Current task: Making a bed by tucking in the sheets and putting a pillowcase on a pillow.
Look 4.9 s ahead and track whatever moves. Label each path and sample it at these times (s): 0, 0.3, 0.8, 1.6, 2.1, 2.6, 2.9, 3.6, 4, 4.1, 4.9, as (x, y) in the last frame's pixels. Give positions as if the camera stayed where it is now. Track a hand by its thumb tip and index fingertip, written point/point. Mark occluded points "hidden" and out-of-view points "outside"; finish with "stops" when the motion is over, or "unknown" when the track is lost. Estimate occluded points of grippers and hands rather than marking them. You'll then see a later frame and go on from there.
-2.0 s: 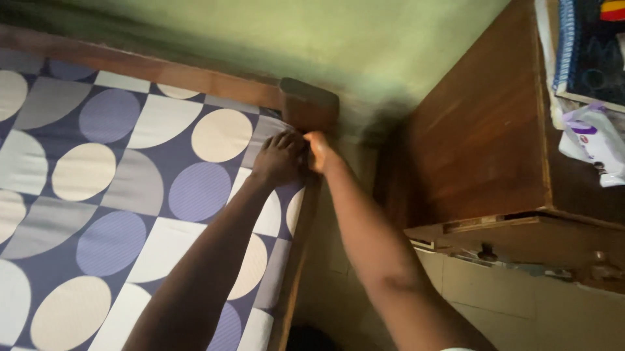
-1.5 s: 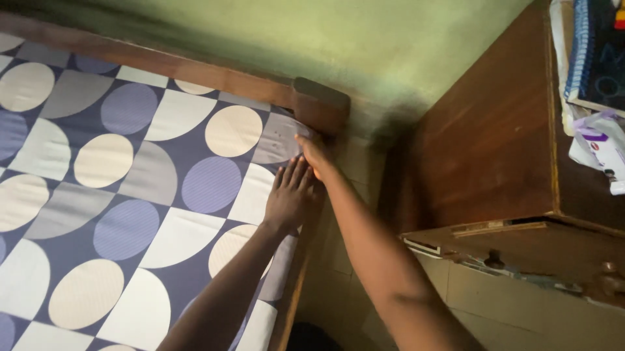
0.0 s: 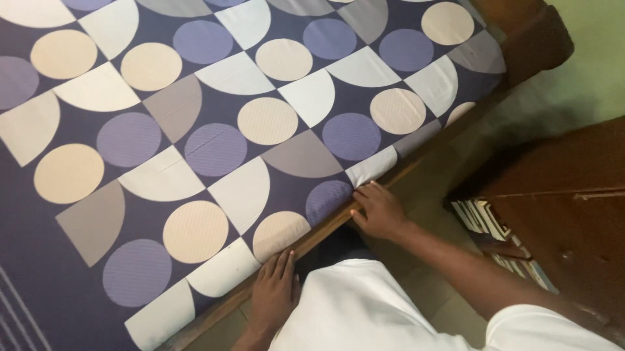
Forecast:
purple patterned bed sheet: (215, 137) (202, 144) (159, 147) outside outside outside outside outside outside outside outside
left hand: (297, 277)/(290, 253) (288, 280)/(271, 253) (226, 292)/(215, 277) outside outside outside outside outside outside outside outside
right hand: (353, 212)/(356, 191) (340, 227)/(342, 202) (272, 269)/(260, 250) outside outside outside outside (97, 348)/outside (85, 346)/(79, 350) (82, 348)/outside (94, 349)/outside

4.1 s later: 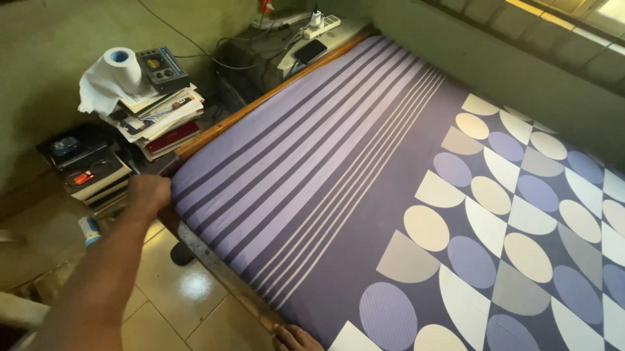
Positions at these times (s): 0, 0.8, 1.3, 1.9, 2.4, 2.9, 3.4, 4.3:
purple patterned bed sheet: (435, 214) (425, 198) (423, 199) (433, 219) hidden hidden hidden hidden
left hand: (163, 191)/(163, 192) (183, 159)/(174, 164) (207, 224)/(177, 220) (224, 239)/(207, 222) (248, 320)/(238, 291) outside unknown
right hand: (277, 333)/(276, 330) (277, 345)/(272, 334) outside/(274, 343) outside/(266, 346) outside/(279, 340) outside unknown

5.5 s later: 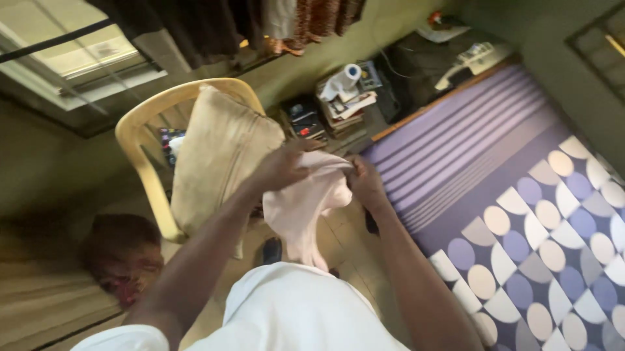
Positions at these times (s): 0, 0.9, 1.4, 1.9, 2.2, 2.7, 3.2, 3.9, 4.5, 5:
pale pink pillowcase: (305, 200) (362, 174) (383, 193) (410, 208) (394, 206) (400, 193) (403, 175) (396, 164) (425, 181) (424, 191)
left hand: (311, 172)/(315, 144) (413, 157)/(406, 144) (408, 157)/(406, 128) (425, 175)/(428, 171) (483, 180)/(466, 185) (369, 186)/(368, 168) (369, 111)/(370, 105) (400, 133)/(397, 132) (362, 205)/(362, 188) (358, 150)/(365, 145)
right hand: (344, 170)/(341, 165) (395, 195)/(394, 188) (463, 183)/(457, 176) (477, 190)/(467, 183) (466, 203)/(467, 188) (550, 183)/(534, 183) (549, 201)/(544, 194) (503, 189)/(538, 165) (590, 158)/(576, 153) (578, 202)/(587, 210)

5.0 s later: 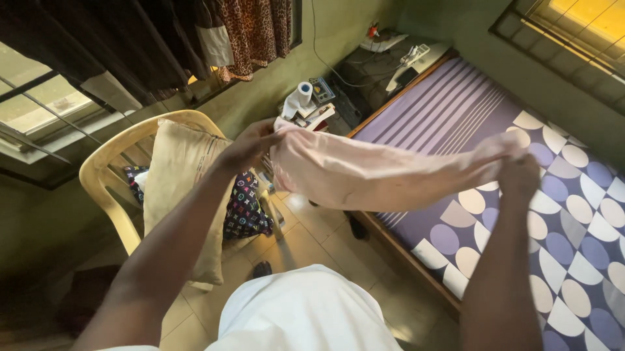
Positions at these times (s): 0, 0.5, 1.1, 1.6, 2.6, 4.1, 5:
pale pink pillowcase: (381, 175) (323, 197) (345, 197) (361, 202) (352, 211) outside (34, 232)
beige striped pillow: (181, 190) (181, 190) (181, 190) (181, 190) (181, 190) (145, 202) (89, 171)
left hand: (285, 135)/(295, 132) (342, 153)/(353, 169) (341, 154)/(341, 157) (338, 175)/(340, 170) (277, 181)/(279, 184) outside outside
right hand: (507, 153)/(518, 159) (351, 158)/(351, 156) (372, 166)/(372, 157) (401, 168)/(400, 172) (434, 208)/(419, 199) (201, 190)/(210, 189) (172, 170)/(176, 148)

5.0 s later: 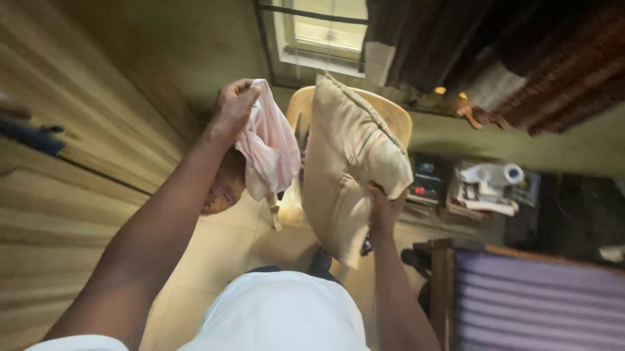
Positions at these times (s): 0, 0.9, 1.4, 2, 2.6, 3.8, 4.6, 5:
pale pink pillowcase: (267, 144) (407, 283) outside outside outside outside outside outside
beige striped pillow: (350, 166) outside outside outside outside outside outside outside
left hand: (259, 87)/(263, 87) (503, 333)/(506, 327) outside outside outside outside outside outside
right hand: (372, 188)/(392, 174) outside outside outside outside outside outside outside

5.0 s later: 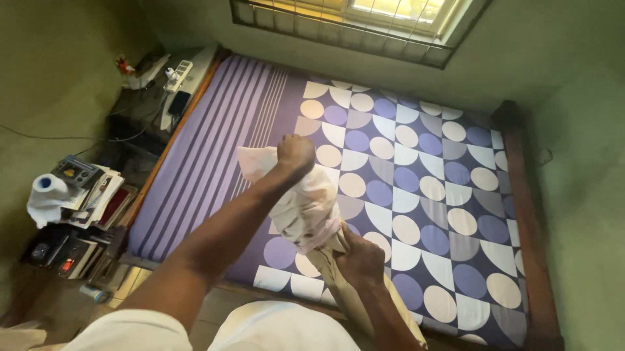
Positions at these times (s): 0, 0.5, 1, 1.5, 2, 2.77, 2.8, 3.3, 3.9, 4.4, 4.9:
pale pink pillowcase: (303, 200) (299, 190) (328, 159) (352, 153) (381, 170) (379, 207) (378, 212) (353, 251) (320, 285) (320, 298) (331, 261)
beige striped pillow: (332, 258) (331, 267) (335, 248) (347, 243) (356, 255) (354, 276) (352, 282) (342, 304) (311, 310) (329, 266) (337, 233)
left hand: (303, 152)/(303, 152) (340, 202)/(339, 205) (318, 211)/(319, 193) (263, 155)/(262, 157) (295, 164)/(304, 168) (326, 231)/(327, 231) (322, 239)/(322, 242) (333, 290)/(320, 287) (266, 284)/(261, 283) (282, 228)/(282, 233) (292, 188)/(286, 186)
right hand: (336, 247)/(338, 218) (331, 244)/(337, 230) (346, 229)/(356, 216) (389, 229)/(394, 216) (424, 256)/(421, 237) (412, 265)/(410, 248) (414, 267)/(410, 252) (397, 279)/(397, 283) (372, 295)/(370, 306) (409, 273)/(395, 259) (407, 234)/(410, 234)

